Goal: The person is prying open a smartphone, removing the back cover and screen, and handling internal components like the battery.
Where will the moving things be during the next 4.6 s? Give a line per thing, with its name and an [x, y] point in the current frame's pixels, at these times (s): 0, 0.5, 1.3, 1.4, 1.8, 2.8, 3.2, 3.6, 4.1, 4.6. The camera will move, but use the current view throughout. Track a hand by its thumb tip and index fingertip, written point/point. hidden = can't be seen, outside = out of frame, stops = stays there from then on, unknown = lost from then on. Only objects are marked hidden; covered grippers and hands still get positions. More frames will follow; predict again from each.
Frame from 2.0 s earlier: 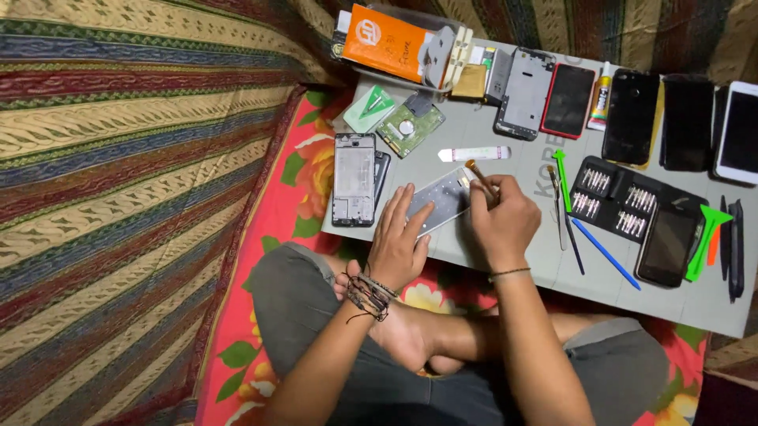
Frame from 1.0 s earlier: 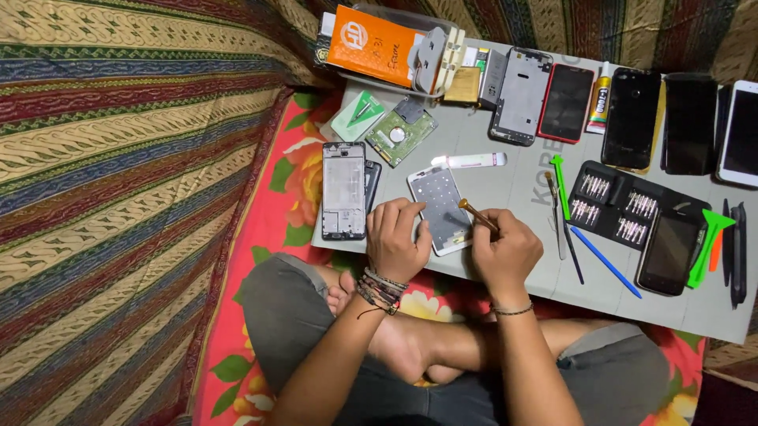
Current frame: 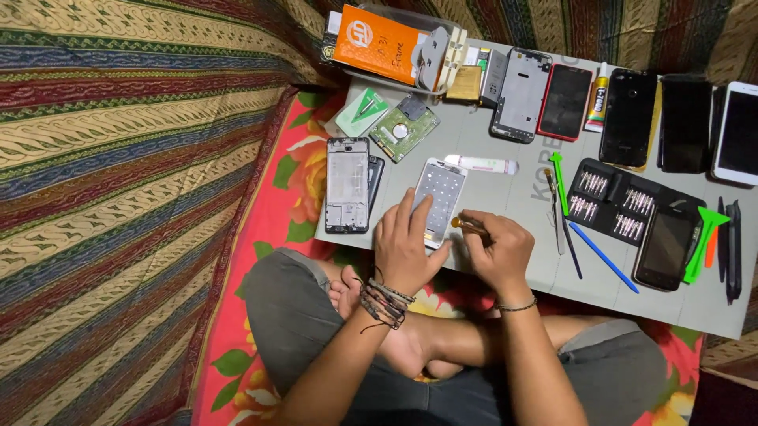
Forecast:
white phone frame: [436, 202] [415, 201] stops
gold screwdriver: [471, 227] [471, 224] [473, 221] [473, 221] [489, 220] [515, 338] [442, 321] [435, 317] [433, 311] [496, 266]
black-edged silver phone frame: [347, 185] [347, 185] [340, 184] [332, 186] [357, 191] [439, 241] [452, 241] [452, 243] [447, 247] [408, 229]
left hand: [447, 242]/[430, 196] [441, 242]/[400, 195] [349, 208]/[338, 181] [340, 209]/[329, 183] [333, 222]/[347, 195] [350, 255]/[421, 234] [369, 252]/[369, 270] [360, 254]/[352, 272] [363, 251]/[410, 235] [362, 245]/[380, 223]
right hand: [469, 226]/[464, 216] [471, 226]/[464, 217] [472, 224]/[466, 216] [471, 225]/[465, 217] [484, 223]/[485, 223] [520, 345]/[491, 309] [428, 316]/[432, 302] [419, 313]/[425, 299] [418, 310]/[424, 297] [476, 262]/[484, 247]

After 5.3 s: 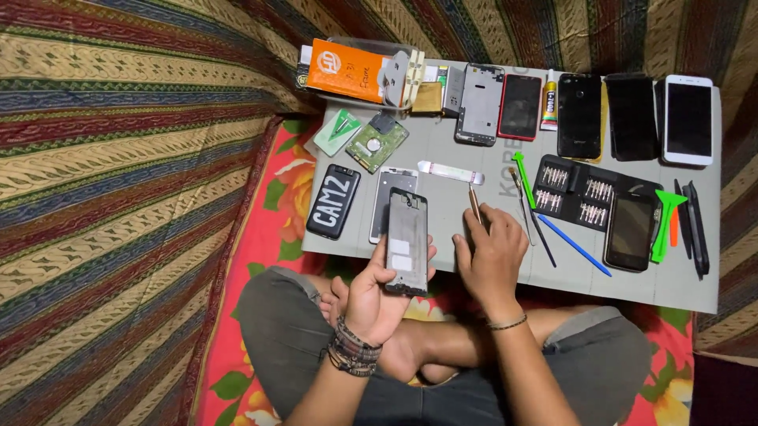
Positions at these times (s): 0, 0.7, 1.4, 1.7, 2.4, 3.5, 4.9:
gold screwdriver: [475, 208] hidden hidden hidden hidden [419, 213] [419, 213]
black-edged silver phone frame: [407, 241] [425, 239] [420, 241] [416, 243] [413, 252] [419, 278] [411, 293]
blue plastic spudger: [573, 245] [558, 241] [522, 256] [439, 269] [425, 289] [458, 232] [469, 237]
left hand: [394, 273]/[396, 222] [402, 238]/[426, 226] [393, 235]/[426, 223] [381, 236]/[431, 227] [378, 245]/[428, 229] [389, 261]/[424, 258] [386, 273]/[420, 271]
right hand: [455, 234]/[465, 212] [554, 248]/[557, 241] [515, 256]/[514, 256] [446, 284]/[429, 264] [426, 296]/[413, 280] [477, 234]/[450, 230] [488, 233]/[466, 241]

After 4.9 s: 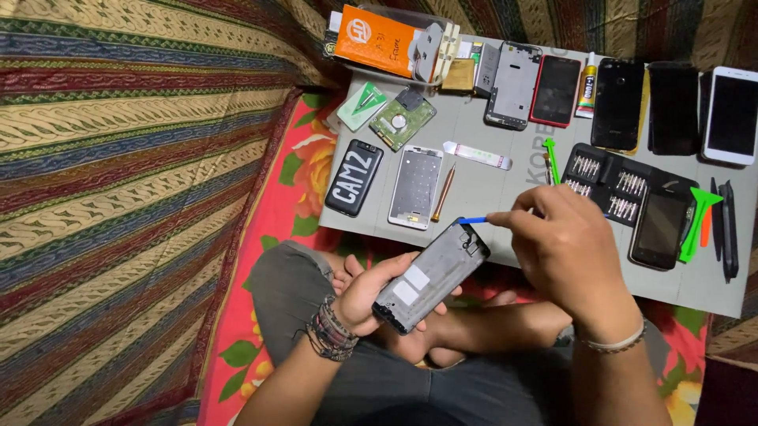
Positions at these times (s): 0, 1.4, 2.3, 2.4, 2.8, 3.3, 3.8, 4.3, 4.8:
black-edged silver phone frame: [431, 276] [487, 214] [482, 206] stops
blue plastic spudger: [500, 220] [524, 259] [513, 267] [513, 267] [520, 284] [517, 279] stops
left hand: [407, 253]/[441, 254] [501, 263]/[509, 225] [492, 256]/[501, 223] stops
right hand: [520, 218]/[496, 225] [515, 264]/[515, 253] [503, 263]/[510, 248] [504, 263]/[508, 246] [511, 269]/[513, 257] [509, 259]/[510, 247] stops

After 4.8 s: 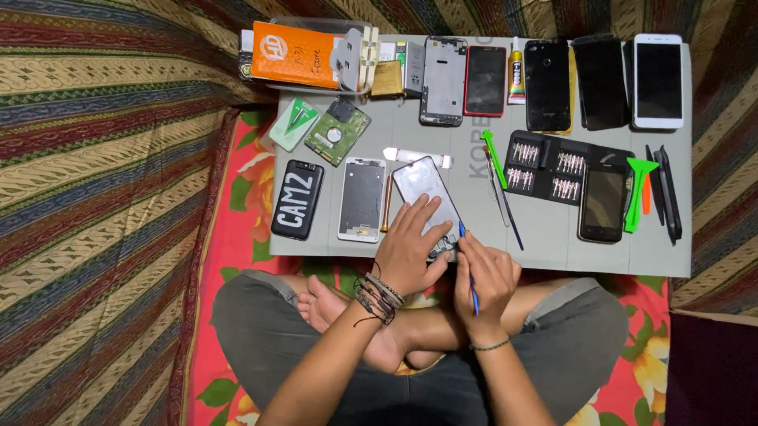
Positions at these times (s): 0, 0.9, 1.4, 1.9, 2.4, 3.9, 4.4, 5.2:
blue plastic spudger: [469, 270] [461, 252] [472, 261] [461, 231] [453, 208] [457, 214] [457, 217] [470, 250]
left hand: [449, 252]/[450, 221] [446, 252]/[448, 223] [446, 252]/[447, 223] [443, 253]/[443, 229] [441, 253]/[438, 232] [444, 252]/[440, 230] [442, 253]/[440, 229] [443, 252]/[445, 223]
right hand: [459, 250]/[458, 238] [452, 234]/[450, 222] [459, 241]/[455, 230] [448, 214]/[443, 205] [440, 193]/[436, 182] [445, 200]/[439, 191] [443, 203]/[438, 195] [455, 234]/[451, 222]

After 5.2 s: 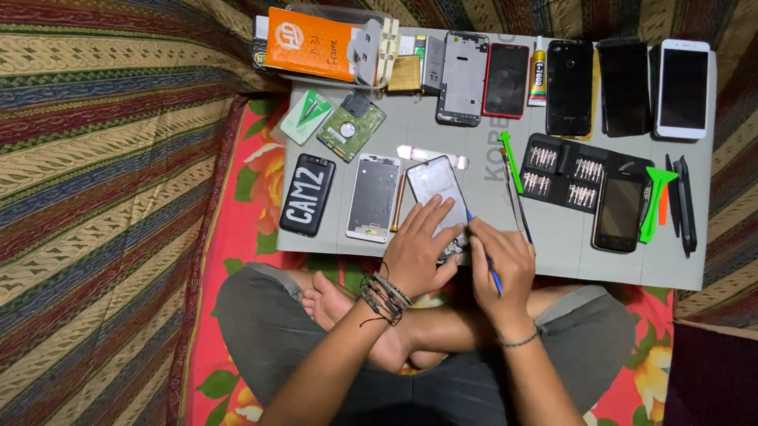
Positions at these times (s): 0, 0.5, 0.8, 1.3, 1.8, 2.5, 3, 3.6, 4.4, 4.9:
blue plastic spudger: [486, 254] [500, 283] [493, 281] [487, 280] [489, 276] [489, 272] [483, 265] [488, 245] [485, 236] [478, 223]
right hand: [472, 237]/[468, 224] [488, 265]/[482, 249] [480, 261]/[473, 246] [477, 262]/[473, 246] [479, 260]/[475, 243] [479, 254]/[472, 238] [470, 245]/[464, 232] [476, 227]/[467, 215] [474, 216]/[467, 207] [465, 206]/[459, 196]

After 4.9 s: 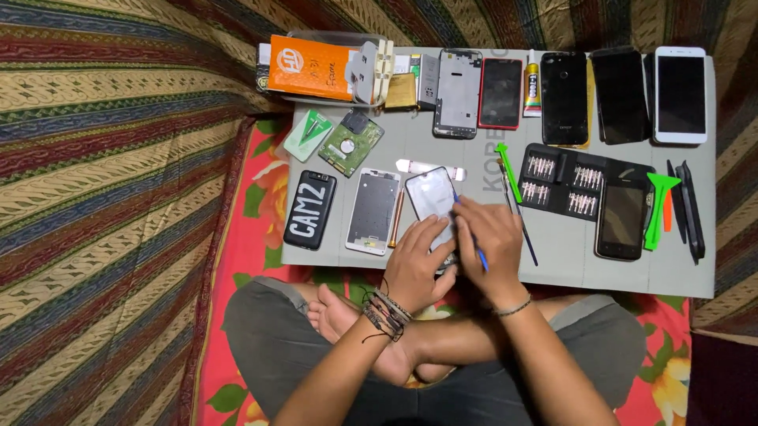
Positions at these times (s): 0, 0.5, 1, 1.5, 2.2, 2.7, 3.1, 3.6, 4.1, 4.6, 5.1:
black-edged silver phone frame: [437, 218] [437, 218] [437, 215] [437, 215] [440, 219] [443, 221] [438, 220] [440, 220] [444, 218] [452, 235] [443, 229]
blue plastic spudger: [471, 233] [459, 220] [451, 213] [445, 212] [478, 216] [488, 286] [469, 229] [484, 252] [540, 298] [498, 293] [487, 286]
left hand: [456, 263]/[456, 241] [453, 264]/[447, 247] [452, 264]/[451, 243] [448, 263]/[451, 240] [455, 264]/[457, 241] [456, 264]/[460, 240] [455, 265]/[454, 244] [454, 263]/[458, 240] [455, 265]/[455, 251] [453, 285]/[456, 277] [389, 268]/[378, 247]
right hand: [458, 217]/[452, 207] [445, 212]/[433, 201] [437, 205]/[425, 202] [431, 205]/[421, 203] [467, 205]/[453, 203] [477, 271]/[468, 260] [458, 216]/[452, 205] [471, 238]/[459, 233] [539, 267]/[518, 285] [474, 279]/[473, 272] [465, 276]/[467, 267]

